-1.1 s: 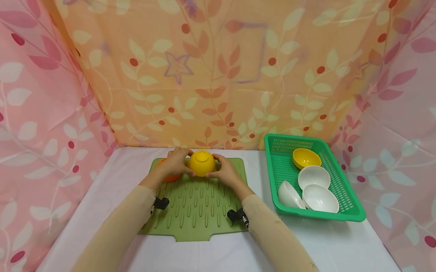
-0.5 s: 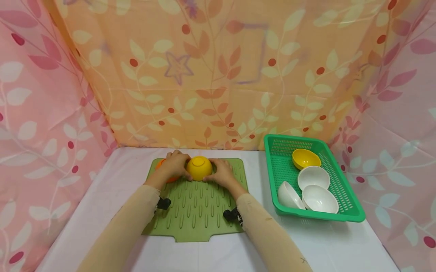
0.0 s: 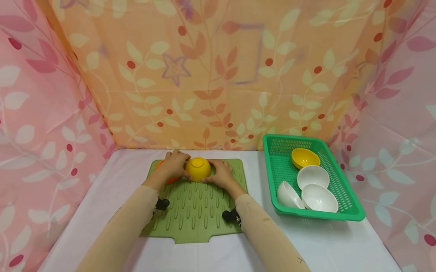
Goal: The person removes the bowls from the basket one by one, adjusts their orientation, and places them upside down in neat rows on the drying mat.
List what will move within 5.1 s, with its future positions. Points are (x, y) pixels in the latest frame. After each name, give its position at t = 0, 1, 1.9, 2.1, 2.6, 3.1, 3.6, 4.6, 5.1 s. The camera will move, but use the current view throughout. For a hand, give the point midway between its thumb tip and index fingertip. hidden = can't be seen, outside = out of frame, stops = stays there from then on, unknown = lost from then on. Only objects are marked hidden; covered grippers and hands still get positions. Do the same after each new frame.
white bowl: (290, 196) (290, 196) (290, 196) (290, 196) (290, 196) (290, 196) (289, 196) (289, 188) (291, 180)
left hand: (191, 169) (198, 163) stops
right hand: (203, 170) (204, 169) (239, 163) (256, 165) (287, 182) (293, 191) (292, 195) (288, 188) (290, 181)

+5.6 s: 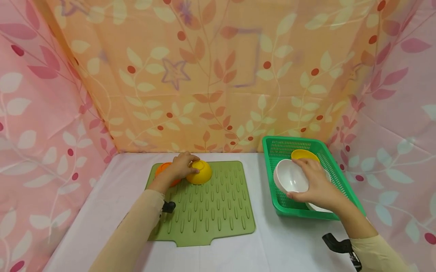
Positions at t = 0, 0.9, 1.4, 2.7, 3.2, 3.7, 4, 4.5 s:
white bowl: (291, 178) (234, 202) (223, 209) (228, 204) stops
left hand: (199, 166) (198, 166) (198, 166) (199, 178) (205, 196) (212, 201) (215, 204) (216, 206)
right hand: (289, 178) (231, 203) (221, 211) (225, 207) stops

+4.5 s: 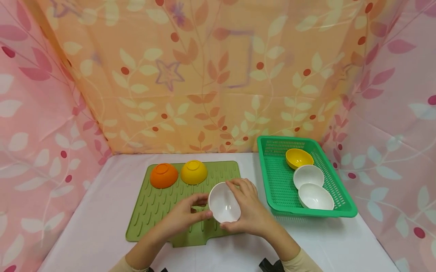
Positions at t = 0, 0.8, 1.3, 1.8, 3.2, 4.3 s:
white bowl: (224, 202) (221, 201) (215, 196) (212, 192) (216, 196) (218, 176)
left hand: (211, 205) (209, 204) (205, 200) (202, 201) (206, 199) (211, 177)
right hand: (222, 205) (219, 203) (222, 196) (226, 191) (221, 196) (226, 179)

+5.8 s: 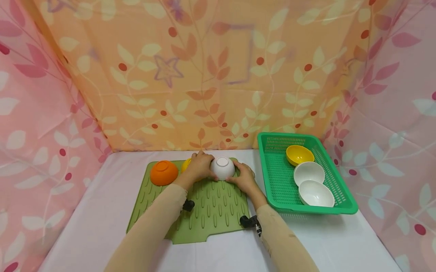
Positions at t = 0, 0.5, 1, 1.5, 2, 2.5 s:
left hand: (216, 171) (223, 161) stops
right hand: (228, 170) (229, 169) (228, 170) (224, 172) (249, 165) (291, 140)

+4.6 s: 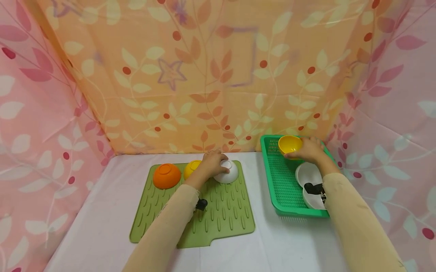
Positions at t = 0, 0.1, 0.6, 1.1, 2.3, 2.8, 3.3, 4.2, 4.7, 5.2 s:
yellow bowl: (290, 147) (289, 145) (278, 148) (254, 174) (229, 207) (231, 205) (231, 203) stops
left hand: (228, 165) (228, 165) (228, 165) (228, 166) (228, 166) (226, 160) (217, 170) (212, 206) (212, 206) (215, 209)
right hand: (292, 149) (290, 147) (278, 150) (254, 176) (229, 210) (230, 207) (232, 206) stops

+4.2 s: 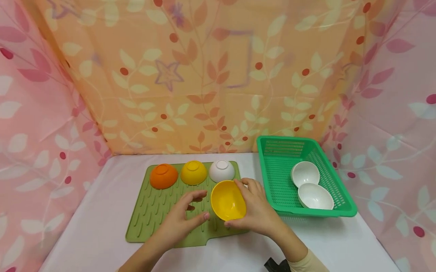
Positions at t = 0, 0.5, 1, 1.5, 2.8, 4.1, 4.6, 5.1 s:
yellow bowl: (228, 201) (227, 201) (227, 200) (225, 201) (218, 201) (216, 202) (209, 199) (180, 197)
left hand: (208, 205) (208, 205) (211, 208) (213, 209) (206, 209) (206, 204) (201, 203) (172, 200)
right hand: (229, 203) (228, 203) (226, 202) (224, 204) (226, 198) (222, 200) (217, 200) (189, 198)

